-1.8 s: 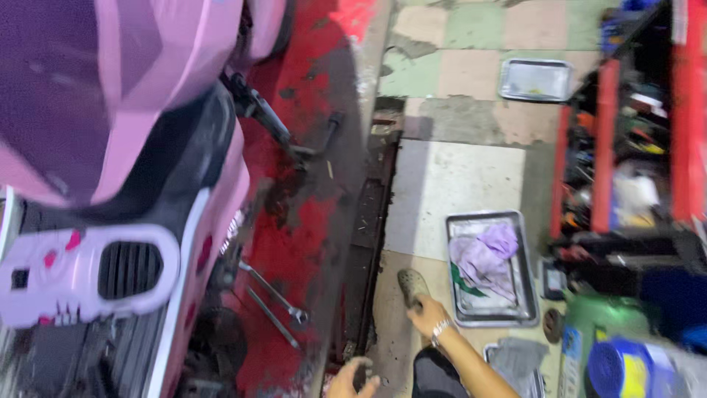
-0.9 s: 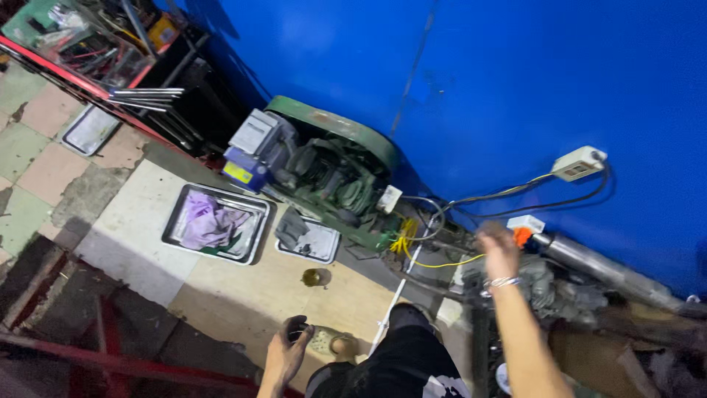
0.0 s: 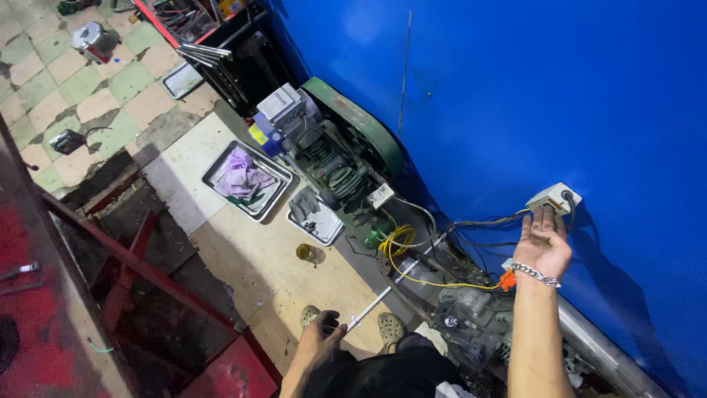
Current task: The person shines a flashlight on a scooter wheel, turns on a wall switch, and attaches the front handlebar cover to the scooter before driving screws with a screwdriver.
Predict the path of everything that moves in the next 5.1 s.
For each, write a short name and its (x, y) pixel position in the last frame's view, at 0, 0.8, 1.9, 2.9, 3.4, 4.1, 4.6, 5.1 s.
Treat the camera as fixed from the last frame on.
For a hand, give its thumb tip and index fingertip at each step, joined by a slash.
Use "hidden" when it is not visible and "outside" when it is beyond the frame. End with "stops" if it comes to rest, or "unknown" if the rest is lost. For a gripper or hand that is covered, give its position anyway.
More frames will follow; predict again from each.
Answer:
left hand: (343, 325)/(335, 315) (340, 337)/(330, 325) (348, 334)/(338, 323) (345, 343)/(335, 330) (344, 345)/(334, 331) stops
right hand: (538, 232)/(555, 209) (557, 229)/(554, 206) (559, 240)/(546, 218) (563, 244)/(546, 223) (567, 245)/(547, 223) (570, 246)/(551, 225) stops

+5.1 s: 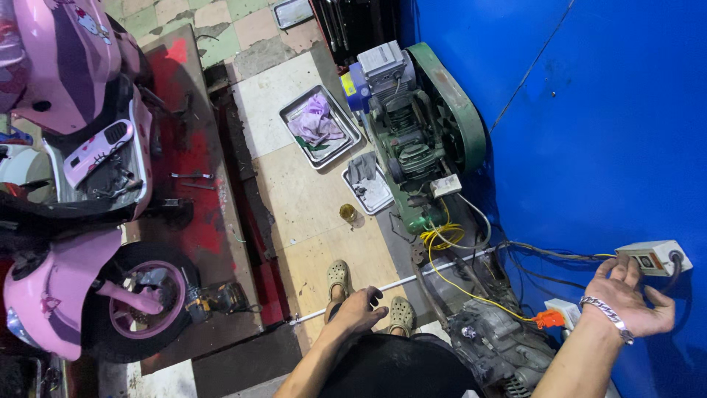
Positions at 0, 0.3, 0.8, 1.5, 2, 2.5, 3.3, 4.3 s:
left hand: (385, 310)/(377, 296) (384, 311)/(376, 296) (383, 311)/(375, 296) (380, 313)/(372, 297) (369, 319)/(360, 306) (305, 336)/(300, 325) (169, 291)/(170, 286) outside
right hand: (658, 291)/(637, 264) (661, 291)/(640, 263) (660, 292)/(640, 264) (661, 296)/(640, 267) (621, 268)/(609, 251) (341, 291)/(336, 289) (221, 286)/(221, 284) (3, 157)/(18, 147)

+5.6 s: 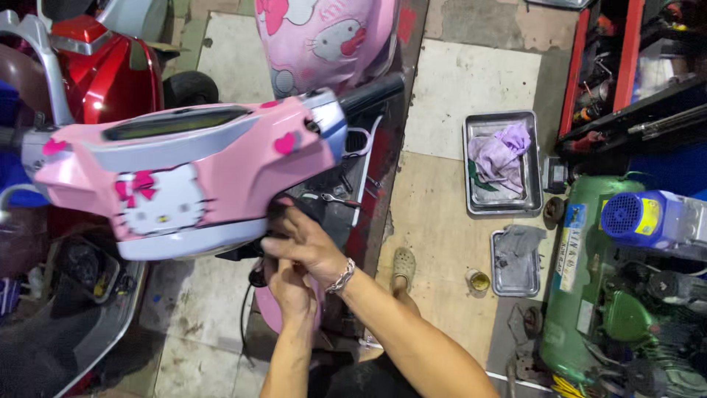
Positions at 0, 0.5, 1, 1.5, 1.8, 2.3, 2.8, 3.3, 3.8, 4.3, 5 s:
black-handled screwdriver: hidden hidden hidden hidden hidden hidden hidden hidden (451, 250) (448, 201) (397, 203)
pink Hello Kitty scooter handlebar: (171, 177) (171, 177) (171, 177) (171, 177) (171, 177) (171, 177) (171, 177) (171, 177) (171, 177) (244, 138) (182, 113)
left hand: (287, 249)/(281, 234) (407, 251)/(409, 248) (427, 287)/(424, 281) (438, 299)/(434, 294) (445, 288)/(438, 285) (470, 286)/(459, 282) (401, 299)/(394, 303) (382, 293)/(376, 296) (451, 271)/(436, 260) (340, 79)/(333, 72) (315, 173)/(338, 165)
right hand: (274, 241)/(274, 209) (414, 246)/(401, 238) (429, 269)/(420, 266) (450, 286)/(443, 286) (456, 267)/(447, 267) (455, 255)/(446, 254) (429, 287)/(427, 285) (442, 297)/(445, 294) (440, 250)/(439, 253) (444, 213)/(442, 221) (392, 213)/(392, 204)

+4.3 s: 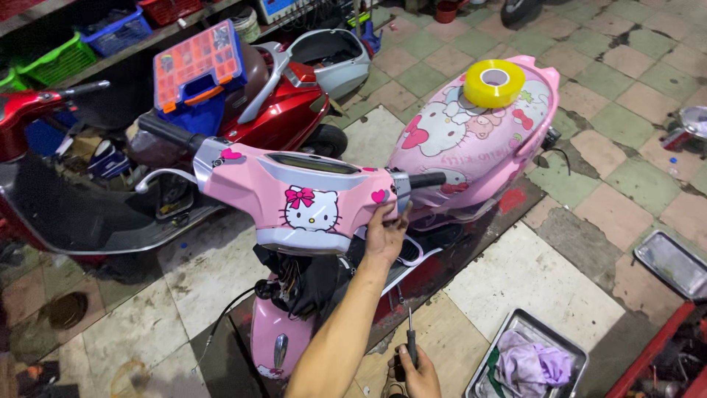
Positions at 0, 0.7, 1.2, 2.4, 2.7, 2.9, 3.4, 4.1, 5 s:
black-handled screwdriver: (411, 341) (362, 304) (341, 284) (317, 237) (321, 236) (321, 236) (322, 236) (323, 235) (315, 234)
pink Hello Kitty scooter handlebar: (309, 199) (262, 182) (231, 186) (300, 175) stops
left hand: (391, 206)/(392, 199) (322, 246)/(341, 252) (301, 235)/(320, 255) (296, 222)/(309, 214) (303, 219)/(309, 214) (306, 218)/(309, 214) (309, 217)/(311, 213) (313, 221)/(315, 215) (302, 218)/(305, 211)
right hand: (401, 347)/(396, 351) (353, 308)/(361, 303) (334, 287)/(336, 287) (316, 244)/(317, 250) (320, 239)/(319, 245) (323, 239)/(319, 243) (332, 236)/(314, 240) (332, 237)/(317, 244) (320, 234)/(311, 242)

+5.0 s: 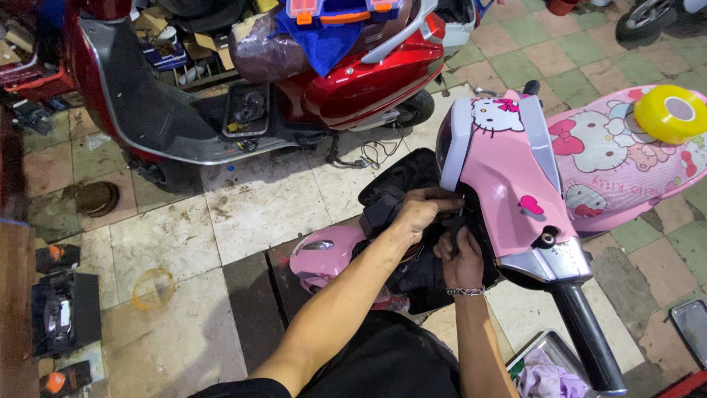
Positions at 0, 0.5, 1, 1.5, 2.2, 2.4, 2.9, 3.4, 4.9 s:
black-handled screwdriver: (457, 224) (463, 224) (462, 231) (461, 247) (470, 238) (466, 237) (461, 236) stops
left hand: (457, 205)/(459, 197) (460, 206)/(460, 196) (455, 212)/(459, 205) (442, 210)/(454, 209) (456, 215)/(463, 211) (460, 217)/(464, 212) (473, 216)/(465, 213) (470, 211)/(465, 211) (475, 215)/(467, 208)
right hand: (464, 227)/(449, 230) (473, 224)/(453, 226) (465, 227)/(455, 229) (465, 250)/(454, 250) (470, 240)/(462, 244) (468, 241)/(461, 241) (470, 242)/(451, 244) (471, 241)/(448, 241) (468, 240)/(450, 238)

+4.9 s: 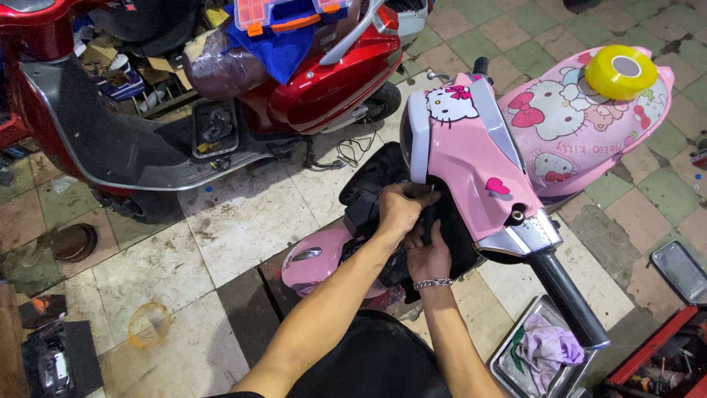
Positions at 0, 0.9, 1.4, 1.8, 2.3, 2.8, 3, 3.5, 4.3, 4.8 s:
black-handled screwdriver: (429, 216) (423, 216) (414, 194) (418, 197) (429, 215) (431, 224) (430, 224) (425, 223) (413, 224) (390, 228)
left hand: (438, 194)/(431, 189) (430, 197)/(423, 189) (418, 184)/(415, 173) (425, 195)/(412, 184) (437, 213)/(428, 196) (437, 225)/(429, 215) (433, 220)/(431, 202) (433, 202)/(429, 200) (421, 202)/(420, 195) (377, 204)/(386, 201)
right hand: (439, 218)/(422, 220) (435, 217)/(418, 220) (423, 204)/(412, 205) (431, 200)/(416, 201) (438, 219)/(434, 214) (442, 226)/(439, 221) (442, 221)/(429, 222) (437, 221)/(422, 223) (421, 234)/(428, 225) (404, 241)/(401, 228)

